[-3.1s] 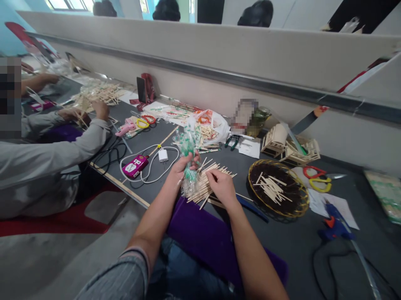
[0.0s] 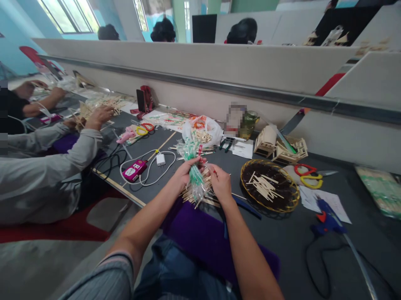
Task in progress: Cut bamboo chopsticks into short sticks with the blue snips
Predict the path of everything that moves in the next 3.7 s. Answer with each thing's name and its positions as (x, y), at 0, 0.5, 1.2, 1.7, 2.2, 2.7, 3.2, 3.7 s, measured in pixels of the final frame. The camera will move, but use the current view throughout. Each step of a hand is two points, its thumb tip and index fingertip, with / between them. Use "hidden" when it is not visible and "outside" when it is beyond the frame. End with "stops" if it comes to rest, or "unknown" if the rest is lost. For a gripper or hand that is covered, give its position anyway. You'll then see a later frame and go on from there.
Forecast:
bunch of clear and green chopstick wrappers: (193, 167) (180, 167) (195, 165) (189, 156) (186, 153) (189, 160) (192, 167) (168, 159)
long bamboo chopstick pair: hidden hidden hidden hidden hidden hidden (207, 165) (224, 163)
left hand: (201, 158)/(202, 159) (190, 155)/(186, 156) (200, 168)/(199, 168) (192, 159)/(191, 155) (196, 153)/(194, 155) (200, 162)/(196, 164) (195, 169)/(194, 171) (176, 161)/(174, 162)
right hand: (209, 168)/(204, 164) (197, 182)/(187, 177) (195, 182)/(191, 178) (196, 180)/(193, 179) (200, 177)/(196, 176) (203, 174)/(198, 173) (225, 162)/(221, 161) (253, 157)/(248, 164)

